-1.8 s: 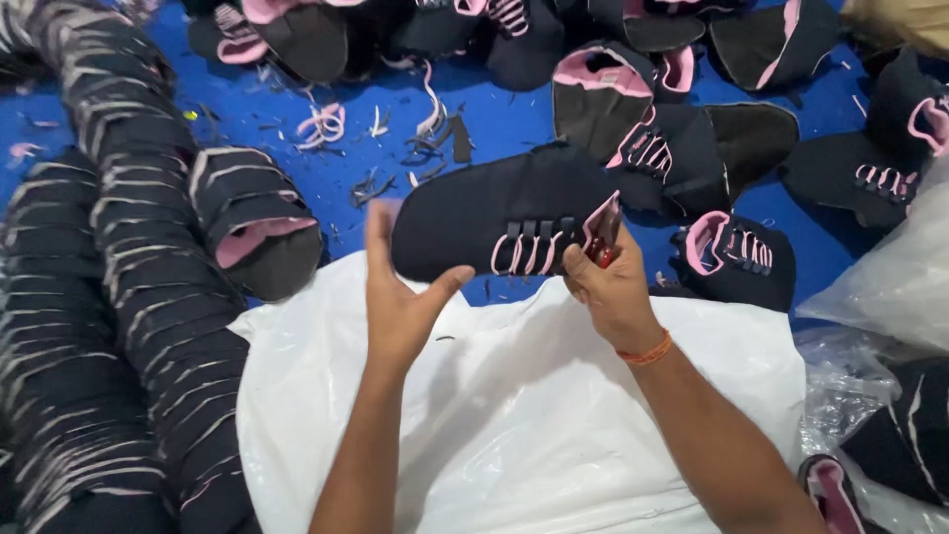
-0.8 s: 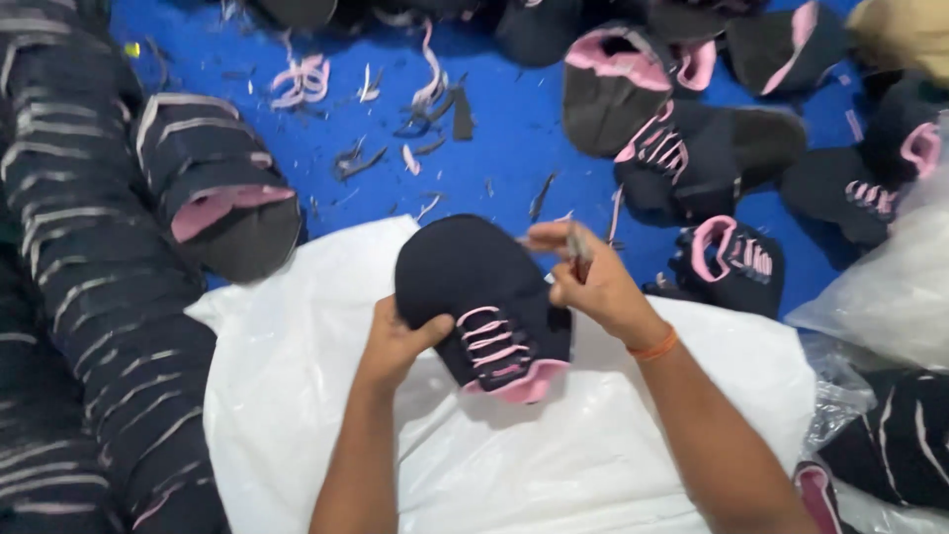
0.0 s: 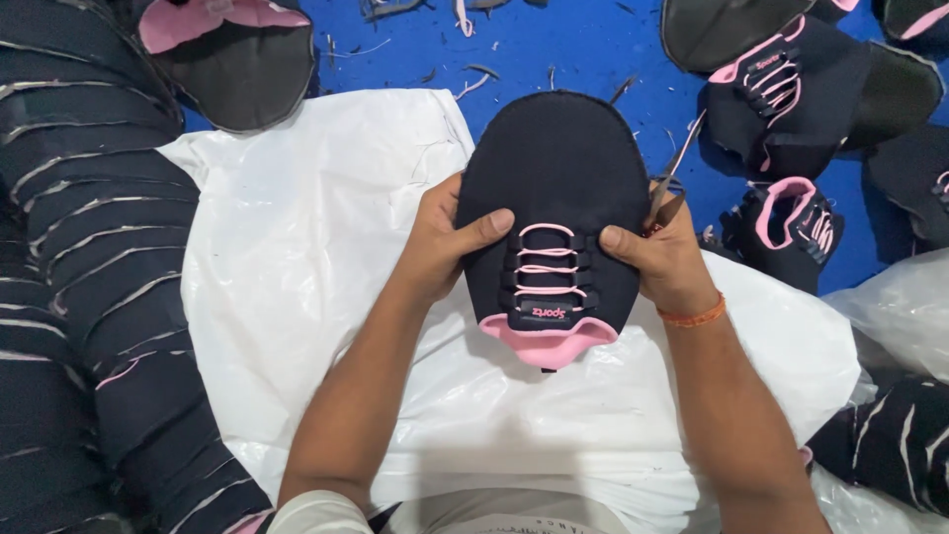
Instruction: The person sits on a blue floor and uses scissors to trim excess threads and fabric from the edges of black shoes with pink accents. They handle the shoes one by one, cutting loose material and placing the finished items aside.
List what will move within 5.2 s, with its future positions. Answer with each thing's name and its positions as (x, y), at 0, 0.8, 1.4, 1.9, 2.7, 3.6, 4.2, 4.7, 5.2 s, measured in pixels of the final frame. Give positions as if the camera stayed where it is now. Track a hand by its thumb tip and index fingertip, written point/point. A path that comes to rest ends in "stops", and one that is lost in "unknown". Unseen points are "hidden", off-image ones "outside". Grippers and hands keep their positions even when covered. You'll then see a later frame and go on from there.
black shoe upper with pink laces: (553, 227) (561, 200) (554, 171) (574, 198) (551, 193) (562, 165) (553, 194) (579, 261) hidden
red-handled thread snips: (658, 205) (671, 162) (684, 156) (681, 152) (626, 196) (664, 165) (637, 185) (831, 173) (849, 198)
left hand: (506, 218)/(513, 179) (518, 241)/(537, 205) (528, 264)/(538, 200) (516, 240)/(515, 236) (495, 186)/(499, 162) (491, 193)/(460, 129) (480, 175)/(470, 113) (555, 224)/(551, 162) outside
right hand: (599, 231)/(595, 179) (629, 163)/(616, 140) (656, 164)/(644, 156) (668, 214)/(616, 144) (602, 229)/(590, 164) (633, 182)/(633, 160) (607, 216)/(600, 174) (835, 128)/(832, 132) (850, 155)/(849, 158)

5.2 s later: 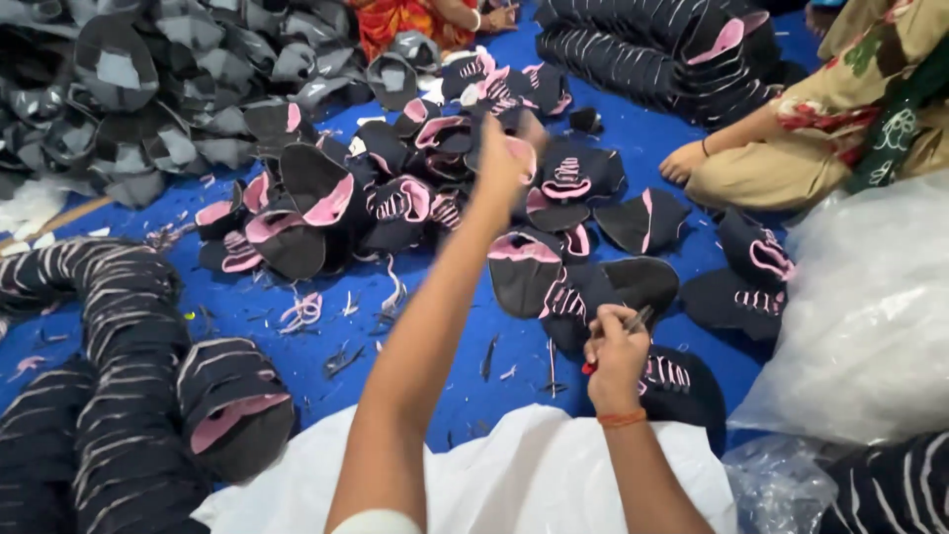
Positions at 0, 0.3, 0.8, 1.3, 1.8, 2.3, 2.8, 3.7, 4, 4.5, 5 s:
black shoe upper with pink laces: (396, 215) (396, 215) (396, 215) (396, 215) (401, 193) (441, 251) (439, 397) (405, 423) stops
red-handled thread snips: (626, 331) (620, 320) (610, 317) (577, 322) (572, 329) (551, 321) (521, 343) (493, 379) (497, 374) (499, 376) (507, 368)
white plastic sheet: (497, 487) (497, 487) (486, 504) outside stops
left hand: (533, 142)/(496, 114) (493, 370)/(483, 342) (423, 485)/(414, 462) (446, 413)/(441, 384) (398, 226)/(397, 201) (448, 278)/(429, 247) (422, 417)/(393, 369) (408, 446)/(388, 384) (407, 451)/(387, 385) (413, 436)/(390, 387) (404, 454)/(384, 385)
right hand: (604, 309)/(605, 311) (597, 302)/(597, 305) (586, 305)/(587, 305) (563, 305)/(558, 307) (556, 319)/(550, 321) (528, 319)/(538, 309) (497, 358)/(497, 353) (476, 414)/(467, 379) (472, 396)/(472, 380) (473, 404)/(471, 384) (493, 396)/(483, 380)

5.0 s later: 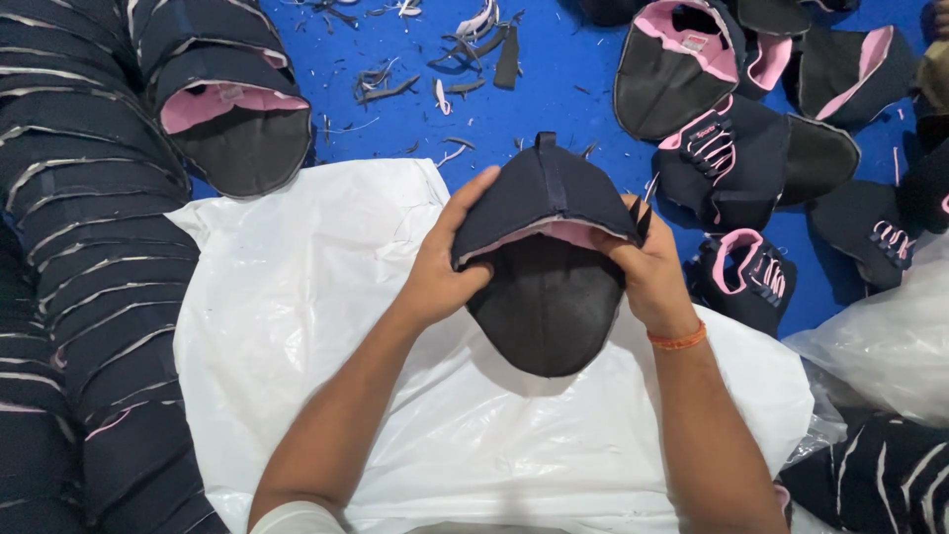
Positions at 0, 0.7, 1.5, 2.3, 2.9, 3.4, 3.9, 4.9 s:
black shoe upper with pink laces: (546, 255) (575, 241) (611, 203) (615, 222) (605, 220) (572, 221) (527, 253) (525, 250)
red-handled thread snips: (641, 220) (657, 209) (642, 222) (522, 262) (516, 248) (663, 224) (644, 242) (658, 241)
left hand: (480, 268)/(493, 174) (500, 239)/(502, 197) (556, 289)/(558, 280) (456, 223)/(465, 225) (467, 229)/(474, 233) (540, 332)/(535, 334) (504, 263)/(513, 241) (505, 263)/(517, 232)
right hand: (602, 242)/(599, 219) (639, 209)/(604, 185) (614, 201)/(614, 194) (514, 284)/(529, 241) (516, 265)/(526, 257) (621, 232)/(611, 231) (605, 254)/(591, 219) (621, 253)/(607, 204)

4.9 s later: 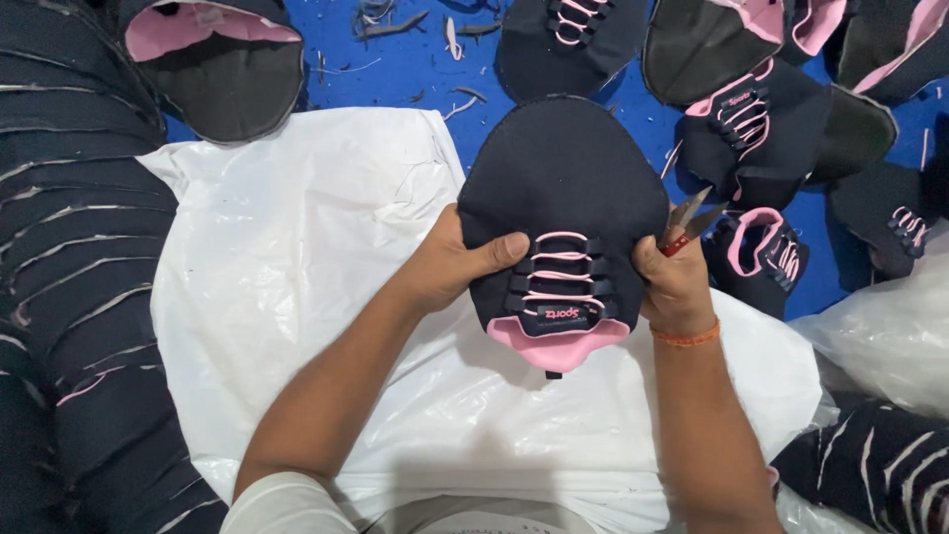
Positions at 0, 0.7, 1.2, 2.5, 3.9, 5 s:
black shoe upper with pink laces: (560, 233) (546, 179) (572, 206) (187, 30) (178, 51) (178, 51)
red-handled thread snips: (682, 230) (669, 182) (675, 196) (604, 189) (612, 200) (660, 218)
white plastic sheet: (474, 326) (474, 326) (474, 326) (474, 326) (468, 369) (427, 354)
left hand: (521, 241)/(533, 207) (514, 211)/(517, 199) (539, 268)/(542, 266) (146, 69)/(90, 5) (523, 290)/(521, 261) (506, 267)/(507, 238)
right hand: (643, 239)/(631, 185) (646, 198)/(641, 207) (622, 213)/(620, 174) (568, 194)/(560, 183) (612, 217)/(606, 201) (656, 206)/(650, 194)

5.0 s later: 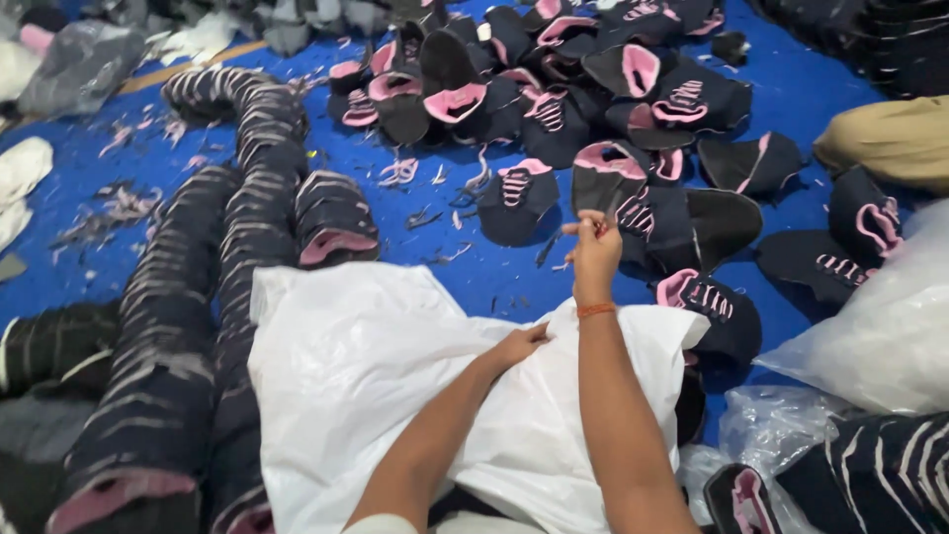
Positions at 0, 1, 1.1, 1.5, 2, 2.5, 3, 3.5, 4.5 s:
black shoe upper with pink laces: (517, 200) (514, 161) (517, 156) (519, 183) (573, 194) (491, 209) (491, 220) (461, 263) (481, 250)
red-handled thread snips: (596, 227) (618, 190) (618, 191) (608, 194) (597, 197) (585, 200) (575, 195) (537, 251) (554, 222)
white plastic sheet: (474, 398) (464, 331) stops
left hand: (548, 341)/(549, 323) (529, 181)/(528, 181) (526, 174)/(525, 175) (484, 222)/(483, 223) (451, 245)/(456, 243) (475, 247)/(484, 238) (471, 267)/(476, 261) (440, 241)/(441, 213) (471, 281)/(494, 271)
right hand: (586, 218)/(581, 213) (594, 186)/(591, 187) (593, 185)/(590, 187) (587, 182)/(562, 171) (568, 189)/(568, 186) (563, 199)/(562, 200) (572, 205)/(544, 203) (519, 259)/(518, 250) (529, 225)/(523, 229)

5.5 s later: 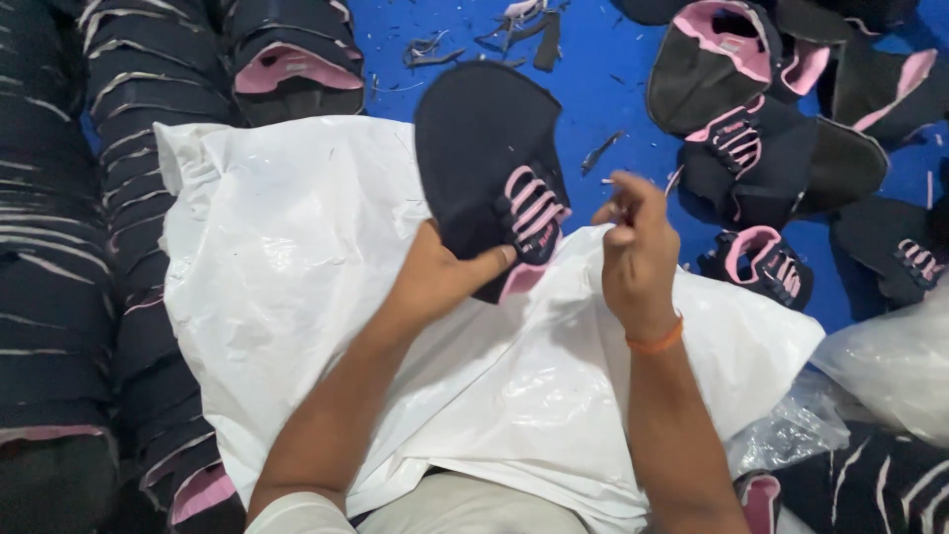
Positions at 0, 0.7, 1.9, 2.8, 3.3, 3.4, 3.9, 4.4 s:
black shoe upper with pink laces: (492, 178) (480, 158) (474, 162) (479, 163) (480, 166) (489, 173) (528, 211) (540, 220)
red-handled thread snips: (620, 208) (534, 238) (562, 252) (538, 253) (541, 248) (592, 223) (638, 229) (658, 218)
left hand: (510, 258)/(511, 227) (486, 243)/(484, 213) (478, 249)/(470, 182) (488, 249)/(475, 198) (485, 252)/(473, 192) (481, 254)/(475, 191) (479, 248)/(489, 218) (494, 260)/(504, 232)
right hand: (611, 218)/(613, 179) (532, 260)/(541, 218) (547, 274)/(567, 243) (530, 269)/(552, 254) (545, 257)/(559, 242) (592, 236)/(598, 221) (615, 266)/(589, 196) (625, 240)/(604, 189)

